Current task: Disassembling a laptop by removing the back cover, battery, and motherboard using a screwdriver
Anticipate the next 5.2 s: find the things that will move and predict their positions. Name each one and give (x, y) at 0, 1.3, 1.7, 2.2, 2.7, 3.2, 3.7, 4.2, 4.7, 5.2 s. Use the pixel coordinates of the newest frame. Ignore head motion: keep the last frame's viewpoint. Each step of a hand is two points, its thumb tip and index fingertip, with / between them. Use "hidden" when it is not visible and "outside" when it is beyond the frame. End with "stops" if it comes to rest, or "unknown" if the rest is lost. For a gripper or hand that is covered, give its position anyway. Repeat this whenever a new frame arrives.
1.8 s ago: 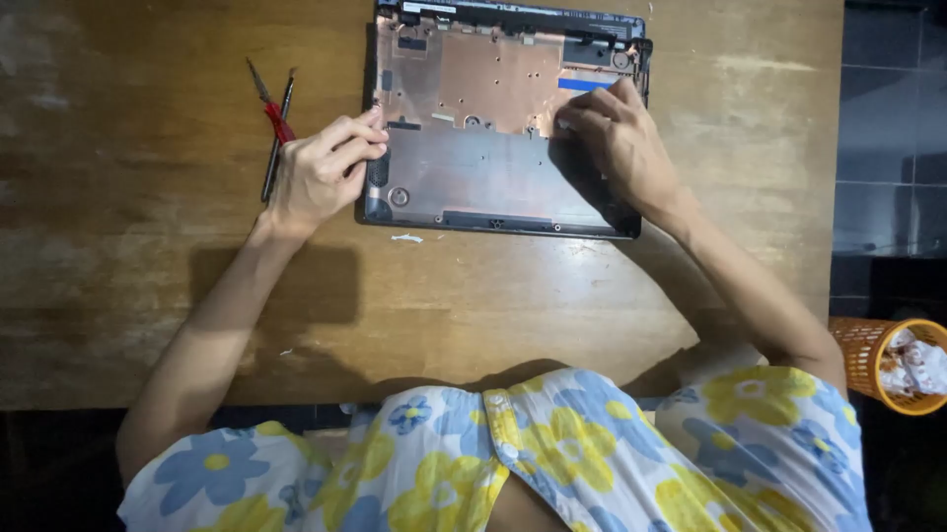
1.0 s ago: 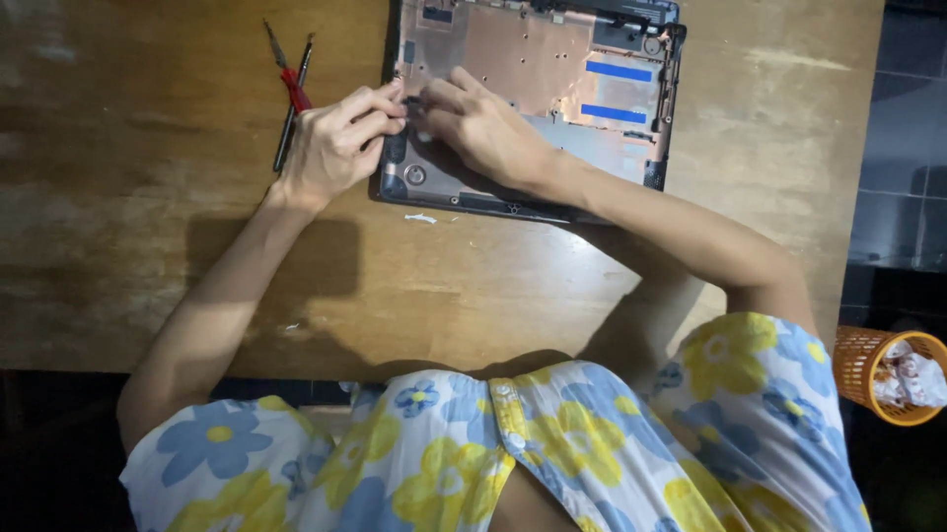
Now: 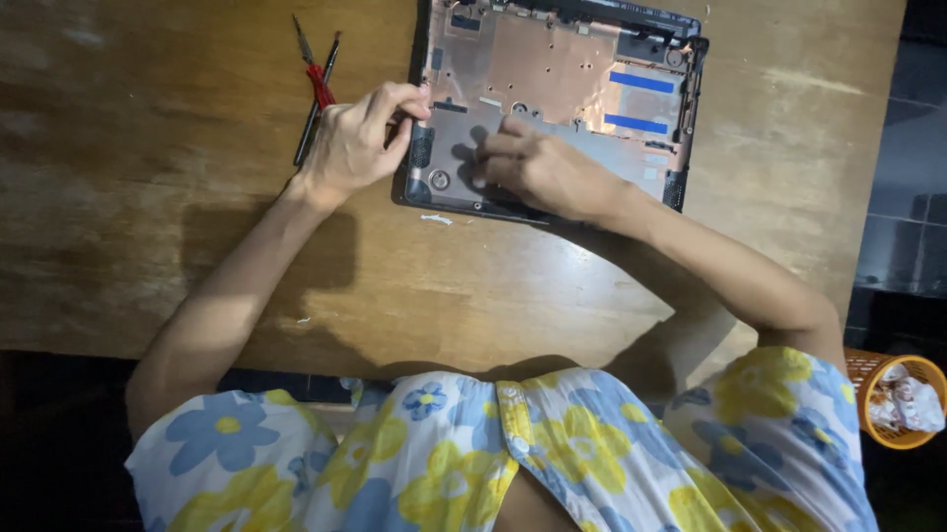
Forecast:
crumpled white tissue: (481, 177) (582, 196) (638, 197) (635, 199) (540, 140) (536, 139) (553, 167) (543, 150) (373, 65) (385, 88)
left hand: (409, 111)/(419, 96) (416, 112)/(434, 126) (419, 109)/(432, 122) (415, 105)/(431, 122) (416, 107)/(428, 123) (416, 111)/(424, 122) (413, 108)/(425, 125) (396, 106)/(430, 86) (356, 68)/(360, 45) (365, 118)/(392, 29)
right hand: (477, 189)/(476, 183) (547, 227)/(553, 199) (586, 234)/(601, 206) (582, 235)/(596, 213) (517, 147)/(518, 133) (501, 149)/(509, 142) (522, 207)/(534, 176) (538, 142)/(534, 144) (564, 29)/(556, 3) (592, 10)/outside

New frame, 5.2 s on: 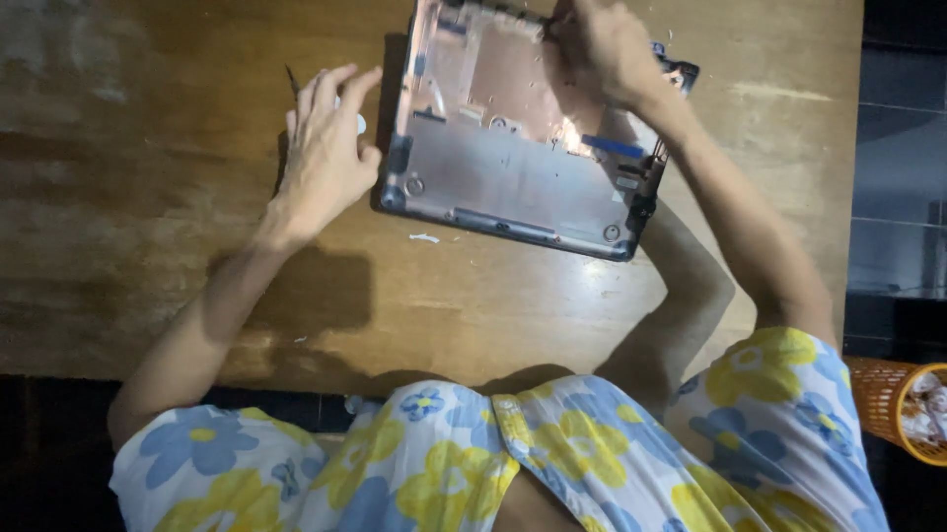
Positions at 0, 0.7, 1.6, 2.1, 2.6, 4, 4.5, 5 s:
copper-lined laptop back cover: (530, 130) (486, 98) (475, 99) (450, 81) (425, 63) hidden hidden hidden
opened laptop body: (600, 49) (600, 49) (625, 153) (587, 217) (577, 217) (536, 108) (541, 123) (533, 103)
left hand: (354, 151)/(374, 73) (397, 71)/(393, 60) (393, 55)/(399, 53) unknown
right hand: (558, 44)/(559, 21) (674, 80)/(666, 64) (680, 82)/(652, 107) (717, 135)/(699, 169) (725, 116)/(721, 141) (677, 48)/(666, 80) (675, 51)/(666, 76) (689, 49)/(684, 91)

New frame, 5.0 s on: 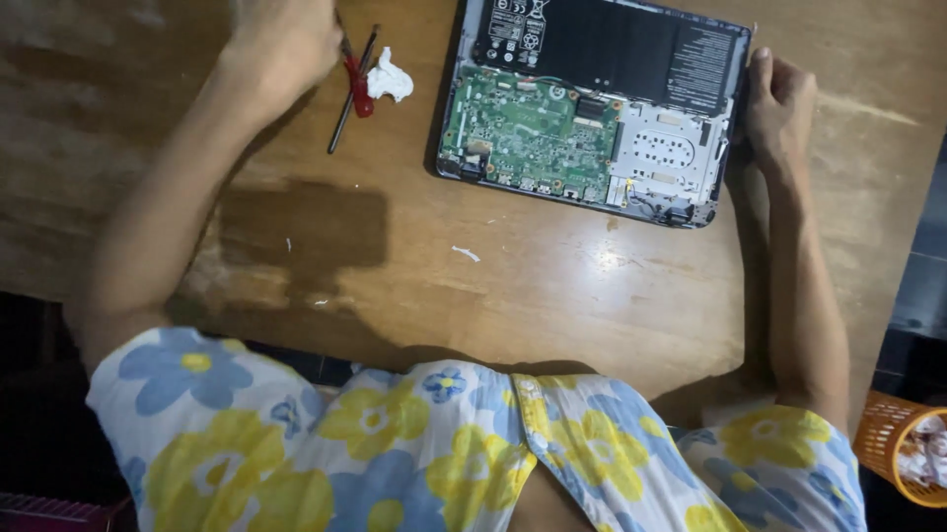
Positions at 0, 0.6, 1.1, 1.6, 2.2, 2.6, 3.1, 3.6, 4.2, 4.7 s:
red-handled screwdriver: (355, 77) (345, 69) (570, 90) (689, 73) (661, 64) (670, 66) (659, 83) (665, 73) (658, 71) (656, 67)
left hand: (323, 22)/(318, 21) (341, 28)/(340, 55) (548, 73)/(548, 66) (601, 216)/(619, 145) (585, 212)/(604, 157) (581, 151)/(581, 110) (566, 101)/(573, 94) (583, 125)/(600, 80) (590, 192)/(594, 120) (590, 190)/(594, 120)
right hand: (764, 48)/(748, 94) (757, 53)/(731, 81) (592, 145)/(604, 90) (698, 74)/(694, 69) (669, 63)/(668, 72) (689, 65)/(683, 69) (672, 89)/(665, 90) (680, 78)/(662, 81) (670, 70)/(665, 77) (657, 73)/(659, 76)

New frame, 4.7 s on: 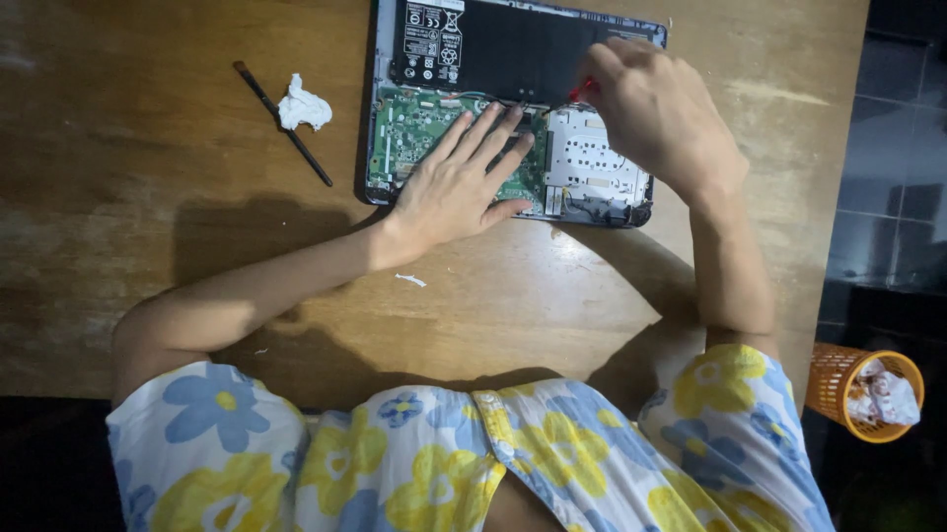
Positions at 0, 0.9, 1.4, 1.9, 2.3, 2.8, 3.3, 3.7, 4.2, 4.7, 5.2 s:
red-handled screwdriver: (577, 93) (558, 91) (573, 91) (570, 86) (552, 97) (557, 96) (570, 90) (550, 106) (550, 106) (551, 106) (564, 92)
right hand: (585, 84)/(587, 88) (556, 87)/(564, 66) (571, 85)/(584, 55) (568, 93)/(585, 60) (575, 88)/(555, 77) (580, 66)/(576, 63) (559, 68)/(580, 57) (578, 105)/(545, 90) (571, 102)/(549, 87) (553, 116)/(552, 69) (592, 80)/(573, 80)

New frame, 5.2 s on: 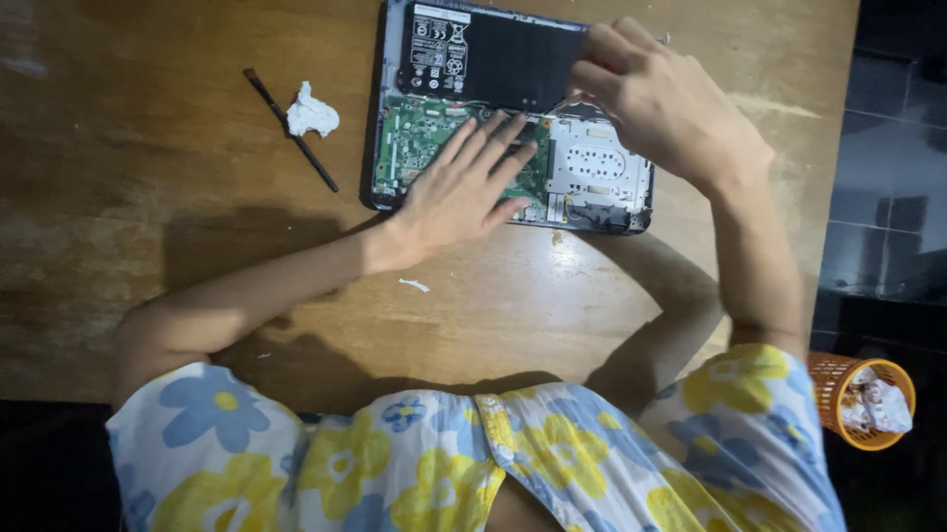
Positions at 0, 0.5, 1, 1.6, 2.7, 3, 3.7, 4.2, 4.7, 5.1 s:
red-handled screwdriver: (570, 99) (569, 117) (543, 145) (564, 160) (549, 168) hidden hidden hidden (558, 168) (568, 160)
left hand: (532, 202)/(536, 141) (513, 148)/(525, 126) (517, 166)/(533, 148) (516, 195)/(536, 161) (504, 197)/(533, 163) (547, 183)/(545, 149) (562, 173)/(577, 161) (560, 185)/(553, 173) (565, 187)/(575, 163) (565, 172)/(567, 157)
right hand: (597, 88)/(579, 88) (583, 112)/(582, 112) (554, 144)/(552, 145) (571, 162)/(571, 150) (566, 155)/(565, 151) (555, 172)/(553, 167) (573, 158)/(573, 153) (570, 173)/(561, 162) (559, 178)/(567, 150) (582, 155)/(555, 134)

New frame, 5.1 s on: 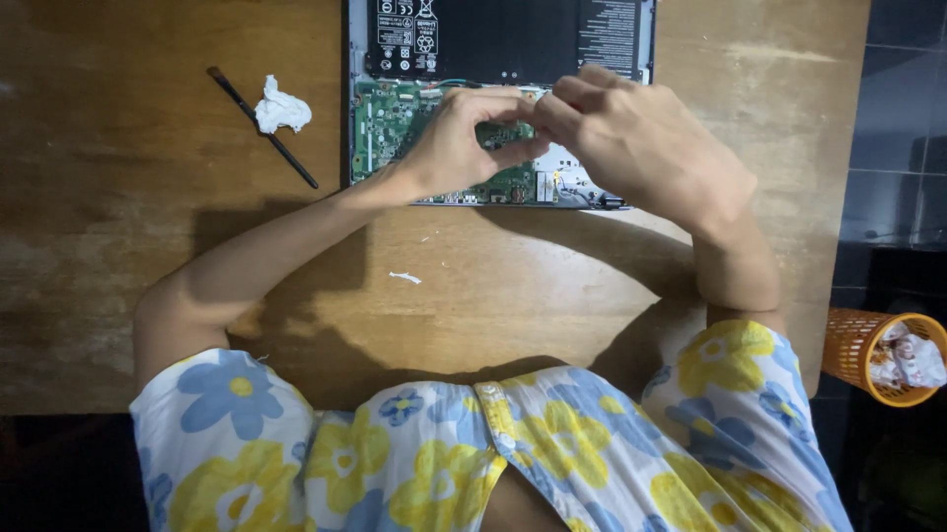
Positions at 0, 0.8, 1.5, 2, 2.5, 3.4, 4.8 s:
red-handled screwdriver: (549, 138) (568, 120) (584, 116) (554, 115) (557, 39) (465, 29) (558, 62)
left hand: (548, 151)/(549, 133) (531, 122)/(549, 109) (534, 126)/(542, 114) (539, 128)/(548, 96) (405, 85)/(418, 71) (399, 77)/(414, 71) (446, 97)/(467, 72)
right hand: (563, 131)/(533, 111) (599, 104)/(584, 102) (600, 98)/(609, 106) (566, 100)/(589, 99) (576, 28)/(584, 30) (451, 77)/(459, 63) (529, 73)/(523, 74)

